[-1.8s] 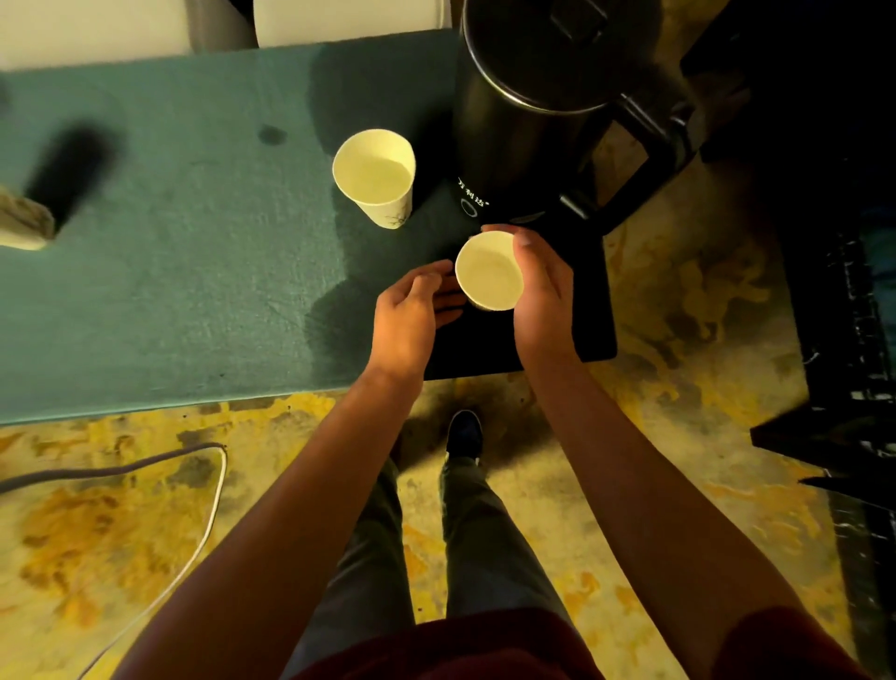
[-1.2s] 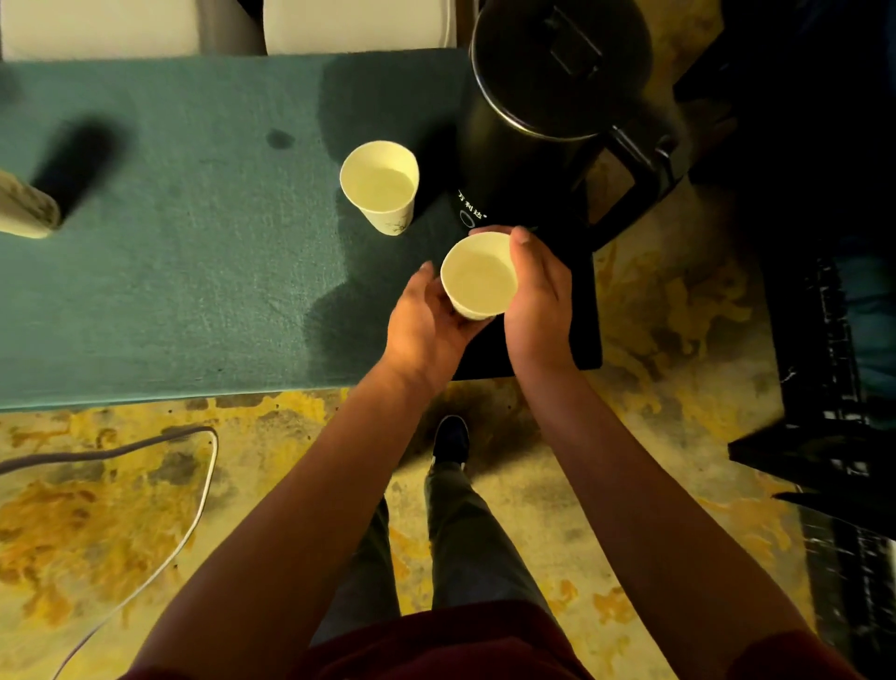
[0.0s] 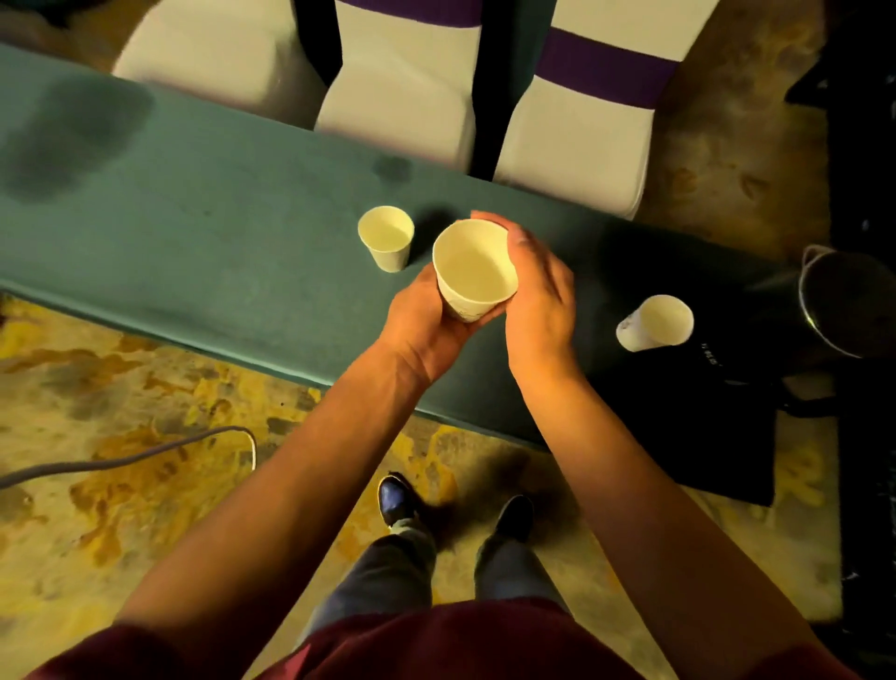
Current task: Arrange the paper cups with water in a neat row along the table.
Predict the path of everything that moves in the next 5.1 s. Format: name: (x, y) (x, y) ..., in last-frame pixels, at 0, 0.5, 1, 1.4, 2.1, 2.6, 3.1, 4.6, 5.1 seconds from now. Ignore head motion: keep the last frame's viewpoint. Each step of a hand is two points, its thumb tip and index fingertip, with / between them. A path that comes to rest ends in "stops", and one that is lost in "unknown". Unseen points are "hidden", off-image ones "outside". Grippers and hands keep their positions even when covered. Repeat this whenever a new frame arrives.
white paper cup with water: (473, 268) (377, 200) (292, 155) (243, 154) (267, 179) (244, 193) (243, 207) stops
left hand: (462, 259)/(476, 248) (365, 197)/(382, 190) (273, 160)/(298, 150) (224, 153)/(252, 147) (236, 172)/(264, 171) (211, 185)/(228, 177) (192, 191)/(216, 184) (382, 290)/(409, 293) (595, 330)/(618, 334)
right hand: (517, 239)/(478, 230) (404, 156)/(370, 149) (287, 94)/(254, 88) (235, 103)/(208, 98) (267, 138)/(250, 140) (254, 161)/(241, 162) (252, 176)/(239, 176) (555, 326)/(545, 299) (752, 400)/(745, 371)

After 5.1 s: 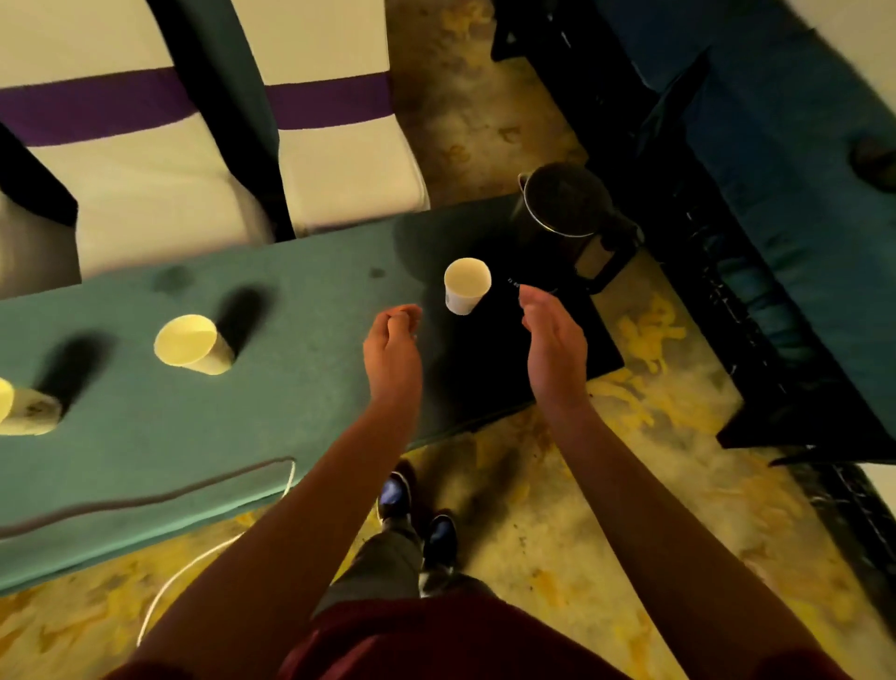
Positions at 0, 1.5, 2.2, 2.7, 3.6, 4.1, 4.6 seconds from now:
white paper cup with water: (466, 285) (464, 283) (460, 283) (433, 272) (85, 386) outside outside
left hand: (403, 320)/(422, 312) (434, 281)/(447, 275) (448, 286)/(463, 275) (420, 273)/(431, 262) (81, 403)/(111, 364) outside outside
right hand: (533, 306)/(522, 286) (483, 268)/(471, 257) (484, 258)/(460, 254) (457, 238)/(427, 239) (71, 343)/(29, 340) outside outside

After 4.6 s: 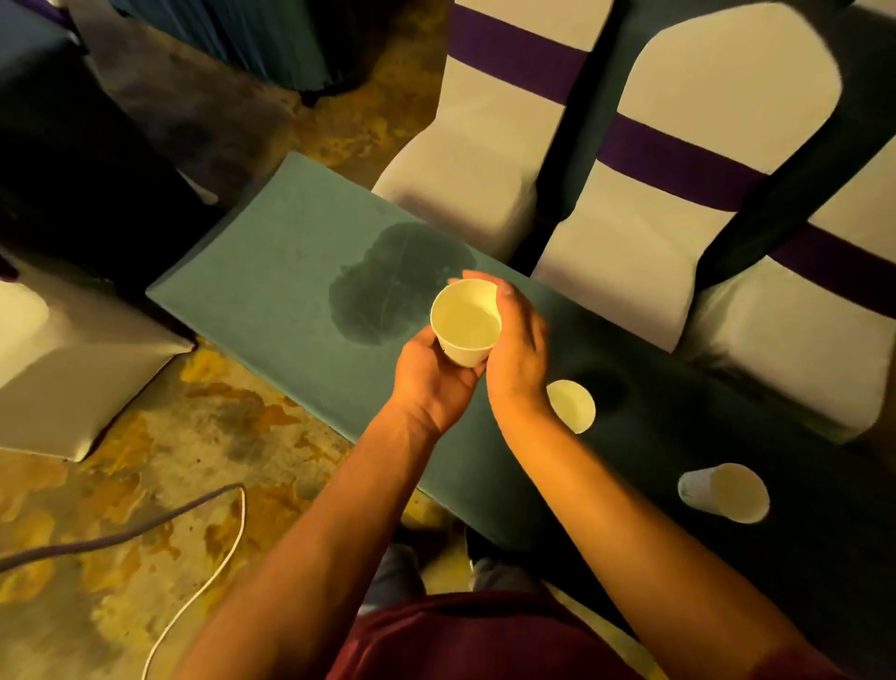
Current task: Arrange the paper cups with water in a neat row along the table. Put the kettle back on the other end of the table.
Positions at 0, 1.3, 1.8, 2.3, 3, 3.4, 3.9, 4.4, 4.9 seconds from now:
white paper cup with water: (466, 321) (375, 277) (369, 276) (370, 281) (368, 286) (368, 286) (368, 286) (368, 286) hidden
left hand: (449, 323)/(471, 310) (358, 287)/(372, 289) (342, 288)/(358, 285) (336, 296)/(352, 287) (324, 286)/(339, 271) (397, 280)/(416, 262) (560, 263)/(580, 241) outside outside
right hand: (499, 287)/(471, 272) (405, 266)/(386, 263) (405, 273)/(389, 268) (403, 277)/(389, 271) (436, 268)/(446, 262) (502, 303)/(519, 274) (760, 423)/(777, 378) outside outside

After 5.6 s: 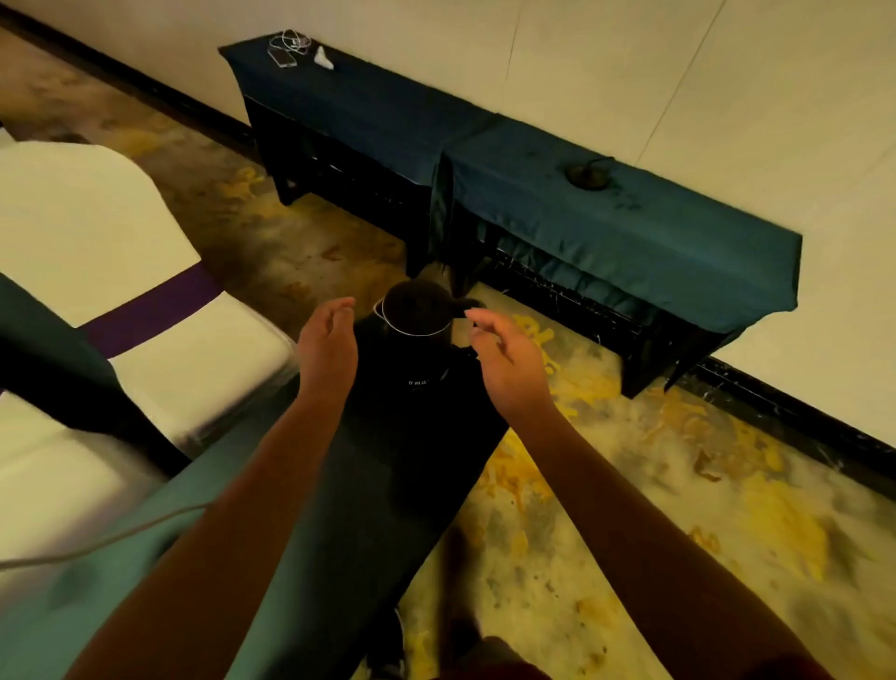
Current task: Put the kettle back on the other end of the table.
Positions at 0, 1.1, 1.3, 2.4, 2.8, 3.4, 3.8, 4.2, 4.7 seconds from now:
black electric kettle: (417, 329) (417, 329) (417, 329) (419, 315) (461, 281) (611, 226) (668, 176) (682, 135) (673, 97)
left hand: (344, 312)/(356, 303) (364, 294)/(370, 293) (364, 301)/(373, 300) (384, 284)/(400, 277) (424, 235)/(447, 232) (575, 161)/(594, 156) (646, 113)/(668, 106) (670, 78)/(684, 75) (657, 54)/(673, 52)
right hand: (476, 330)/(466, 317) (472, 288)/(470, 295) (453, 311)/(460, 316) (459, 320)/(460, 323) (508, 297)/(514, 292) (658, 238)/(680, 236) (710, 192)/(731, 187) (720, 155)/(732, 149) (703, 113)/(709, 104)

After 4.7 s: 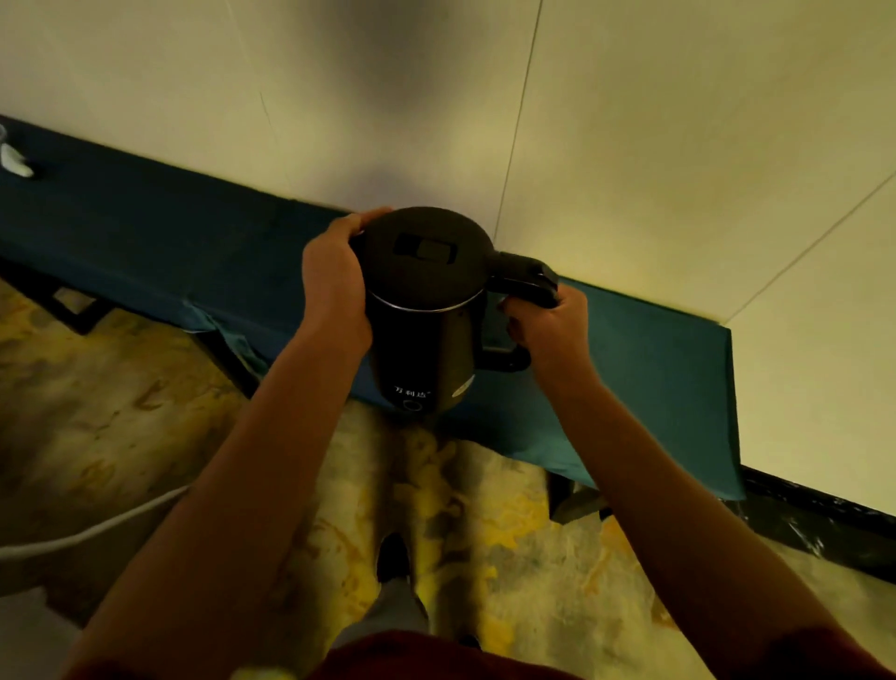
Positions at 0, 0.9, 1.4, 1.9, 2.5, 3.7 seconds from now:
black electric kettle: (426, 304) (426, 196) (426, 205) (421, 216) (414, 226) (413, 243)
left hand: (360, 226)/(396, 216) (394, 157)/(411, 151) (396, 171)/(413, 165) (397, 184)/(412, 182) (390, 197)/(405, 196) (384, 214)/(401, 212)
right hand: (504, 307)/(505, 302) (478, 217)/(476, 201) (474, 223)/(472, 211) (462, 238)/(462, 226) (450, 244)/(453, 241) (448, 265)/(456, 275)

